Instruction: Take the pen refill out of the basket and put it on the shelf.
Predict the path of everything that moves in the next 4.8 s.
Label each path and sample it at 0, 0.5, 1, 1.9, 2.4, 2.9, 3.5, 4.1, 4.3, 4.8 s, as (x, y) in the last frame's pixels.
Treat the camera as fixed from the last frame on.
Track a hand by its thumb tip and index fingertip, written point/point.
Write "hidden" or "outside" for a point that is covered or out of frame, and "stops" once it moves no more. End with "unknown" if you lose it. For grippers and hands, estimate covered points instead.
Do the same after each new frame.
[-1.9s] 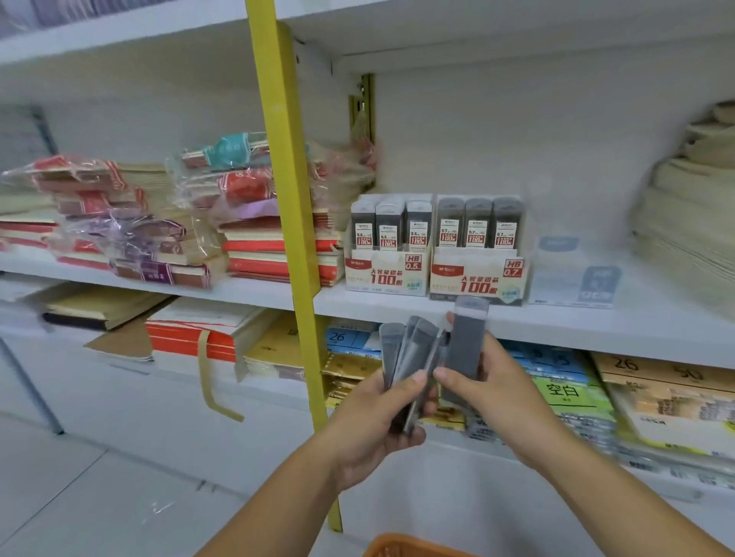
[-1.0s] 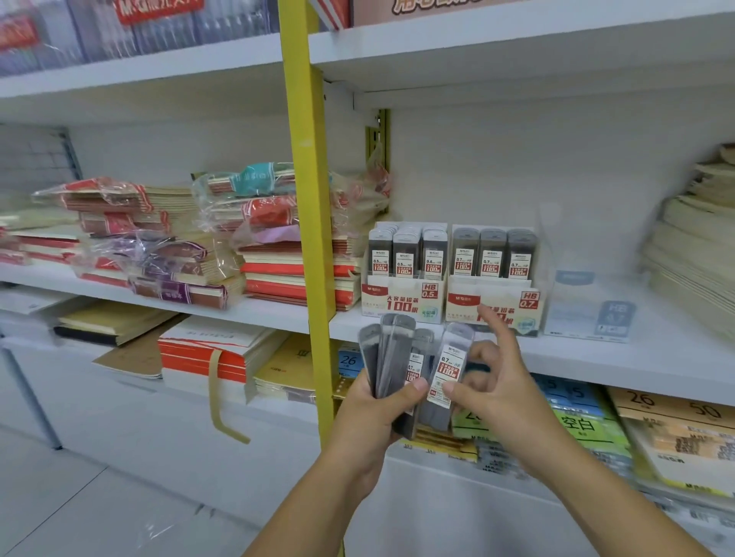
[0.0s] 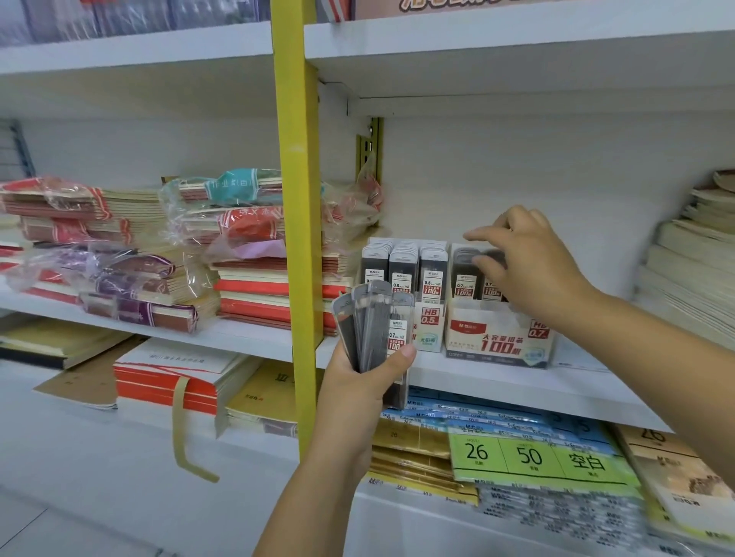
grey pencil lead case: (494, 279) (509, 274) stops
grey pencil lead case: (399, 339) (447, 353) (475, 274) (469, 264) (469, 264) hidden hidden hidden hidden hidden
grey pencil lead case: (377, 333) (400, 340) (391, 334) (426, 339) (445, 341) (482, 262) (467, 263) (467, 263) (467, 263) hidden
grey pencil lead case: (363, 332) (381, 338) (376, 336) (406, 344) (389, 346) (392, 341) (410, 346) (447, 341) (448, 338) (471, 274)
grey pencil lead case: (348, 332) (368, 342) (364, 338) (389, 345) (380, 344) (375, 338) (384, 339) (392, 347) (390, 348) (389, 338)
left hand: (416, 349)/(391, 317) (424, 353)/(414, 337) (402, 343)/(406, 346) (437, 353)/(439, 351) (435, 358)/(418, 341) (399, 343)/(408, 338) (415, 343)/(418, 331) (436, 369)/(428, 349) (434, 363)/(427, 346) (406, 350)/(407, 345)
right hand: (472, 253)/(465, 232) (459, 315)/(450, 292) (482, 249)/(482, 234) (427, 318)/(420, 300) (455, 301)/(451, 286) (480, 237)/(476, 216) (456, 285)/(442, 270) (462, 311)/(458, 284) (460, 316)/(458, 294) (474, 256)/(472, 235)

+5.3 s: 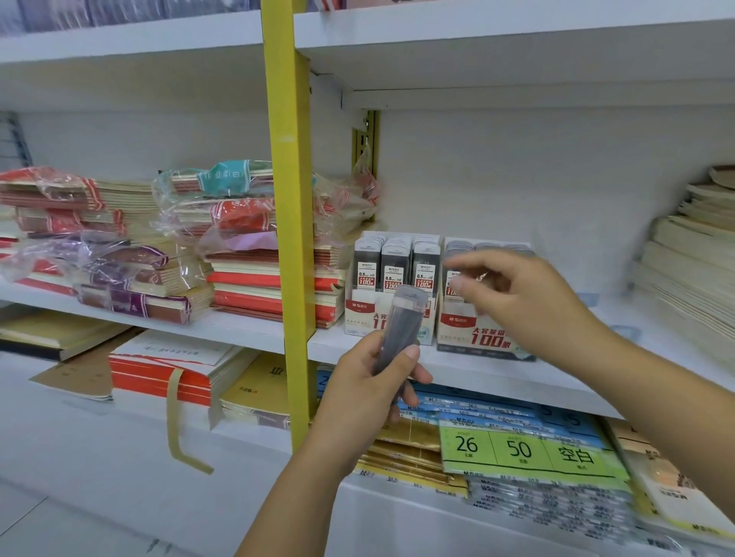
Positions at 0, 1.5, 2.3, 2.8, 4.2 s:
grey pencil lead case: (401, 331) (457, 275) hidden hidden (458, 277)
left hand: (413, 342)/(420, 337) (443, 364)/(426, 303) outside outside (469, 438)/(483, 433)
right hand: (452, 276)/(439, 255) (462, 258)/(450, 243) outside outside (473, 466)/(478, 430)

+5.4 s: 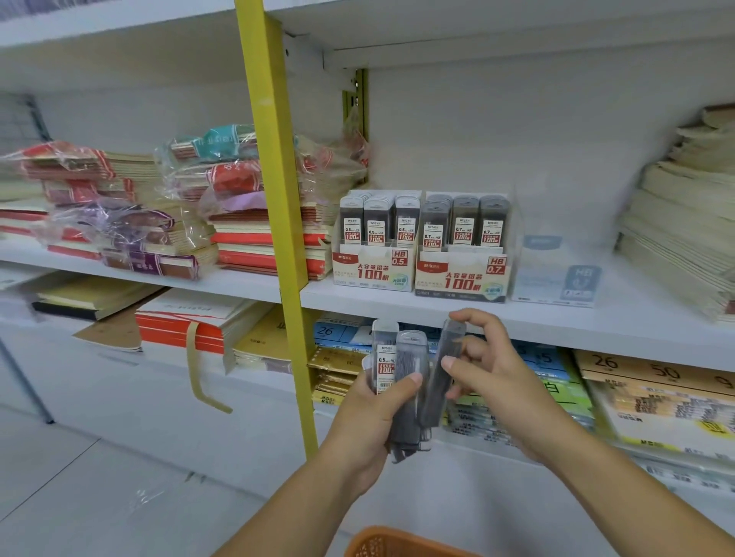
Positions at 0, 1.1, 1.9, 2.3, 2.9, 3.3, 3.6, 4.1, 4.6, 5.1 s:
grey pencil lead case: (441, 373) (477, 193) (452, 211) stops
grey pencil lead case: (410, 379) (395, 318) (399, 310) (425, 293) (439, 283) (438, 286) (482, 191) (487, 224) stops
grey pencil lead case: hidden hidden hidden (404, 310) (397, 323) (394, 322) (392, 309) (394, 316) (421, 333) (444, 313)
clear-capped pencil lead case: (385, 362) (369, 304) (372, 293) (376, 286) (371, 288) (368, 290) (363, 282) (363, 286) (394, 310) (389, 314)
left hand: (420, 377)/(411, 364) (404, 305)/(396, 295) (417, 294)/(399, 286) (422, 291)/(410, 283) (403, 292)/(399, 289) (398, 294)/(393, 287) (394, 280)/(393, 270) (404, 291)/(402, 278) (418, 310)/(422, 311) (411, 322)/(404, 313)
right hand: (438, 355)/(446, 316) (481, 177)/(472, 148) (438, 232)/(433, 221) (440, 255)/(435, 240) (449, 254)/(452, 244) (456, 267)/(452, 238) (495, 175)/(485, 149) (468, 208)/(461, 184) (437, 293)/(429, 272) (457, 286)/(454, 260)

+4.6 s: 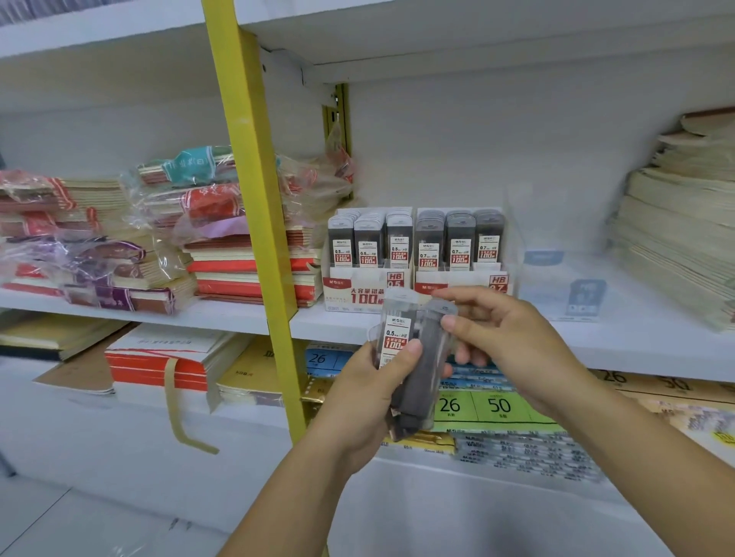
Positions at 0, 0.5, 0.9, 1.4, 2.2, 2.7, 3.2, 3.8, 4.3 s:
grey pencil lead case: (425, 362) (448, 338) (470, 260) (462, 247) stops
clear-capped pencil lead case: (395, 339) (389, 343) (386, 334) (376, 320) (438, 328) (419, 211) (397, 244) stops
grey pencil lead case: hidden hidden hidden (393, 334) (402, 388) (354, 342) (337, 329) (377, 345) (414, 338)
clear-capped pencil lead case: hidden (369, 351) (361, 334) (351, 326) (382, 356) (327, 331) (314, 335) (350, 355) (360, 369)
left hand: (423, 340)/(426, 338) (417, 354)/(405, 340) (405, 330)/(397, 319) (395, 316)/(396, 311) (421, 346)/(410, 334) (354, 316)/(353, 304) (334, 311)/(338, 298) (381, 334)/(384, 324) (409, 359)/(391, 329)
right hand: (440, 319)/(432, 297) (461, 310)/(456, 282) (490, 238)/(497, 210) (460, 235)/(451, 218) (458, 298)/(451, 294) (438, 189)/(438, 173) (397, 218)/(392, 207) (398, 308)/(388, 286) (428, 302)/(416, 276)

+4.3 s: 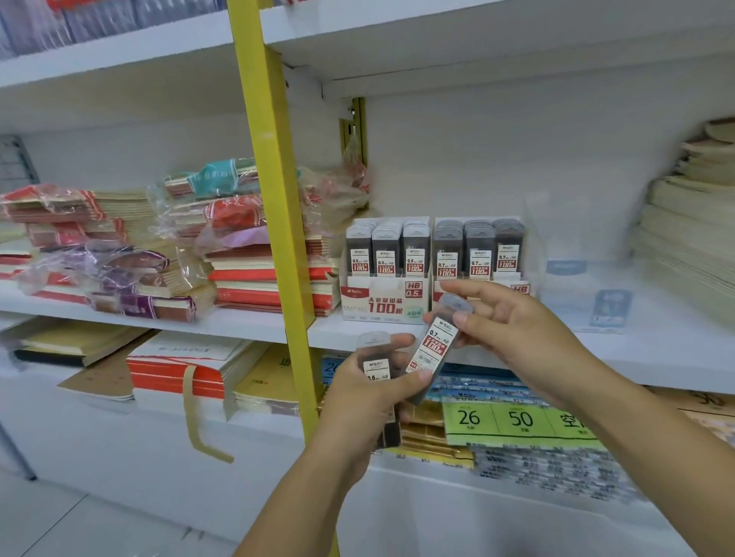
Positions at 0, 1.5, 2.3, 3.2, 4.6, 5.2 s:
grey pencil lead case: (434, 348) (480, 255) stops
clear-capped pencil lead case: (379, 379) (430, 361) (412, 240) hidden hidden (415, 251)
grey pencil lead case: hidden hidden hidden hidden outside (475, 510)
left hand: (429, 369)/(410, 339) (439, 348)/(453, 331) (394, 324)/(365, 274) outside outside (445, 512)/(442, 521)
right hand: (449, 312)/(436, 286) (439, 308)/(423, 281) (411, 211)/(402, 194) outside outside (472, 527)/(468, 510)

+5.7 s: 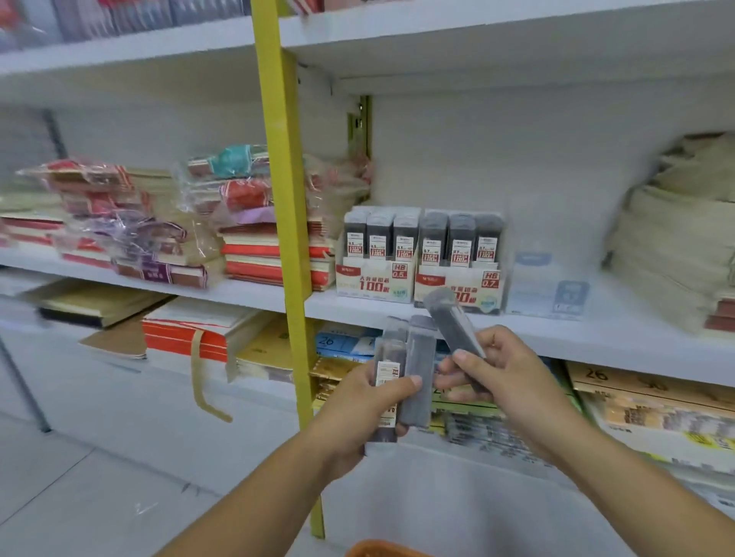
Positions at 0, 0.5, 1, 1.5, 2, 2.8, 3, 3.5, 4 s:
grey pencil lead case: (457, 335) (425, 347) (428, 338) (488, 228) (487, 244) (486, 251) (486, 251) (486, 251) hidden
grey pencil lead case: (418, 373) (397, 337) (396, 322) (404, 282) (409, 287) (447, 303) (447, 314) (501, 227) (489, 246)
clear-capped pencil lead case: (387, 388) (378, 369) (377, 357) (386, 312) (389, 319) (373, 334) (383, 338) (382, 323) (389, 313)
clear pencil lead case: hidden (367, 314) (369, 299) (374, 263) (381, 267) (369, 285) (379, 290) (374, 277) (381, 271)
left hand: (422, 377)/(418, 368) (407, 350)/(403, 333) (405, 334)/(401, 318) (416, 285)/(411, 274) (415, 292)/(415, 285) (398, 302)/(400, 297) (417, 332)/(410, 309) (408, 300)/(407, 297) (411, 291)/(411, 292)
right hand: (454, 356)/(455, 348) (423, 361)/(426, 320) (423, 342)/(441, 285) (489, 220)/(494, 195) (491, 217)/(492, 202) (467, 306)/(474, 295) (470, 313)/(469, 293) (522, 218)/(522, 195) (489, 228)/(479, 220)

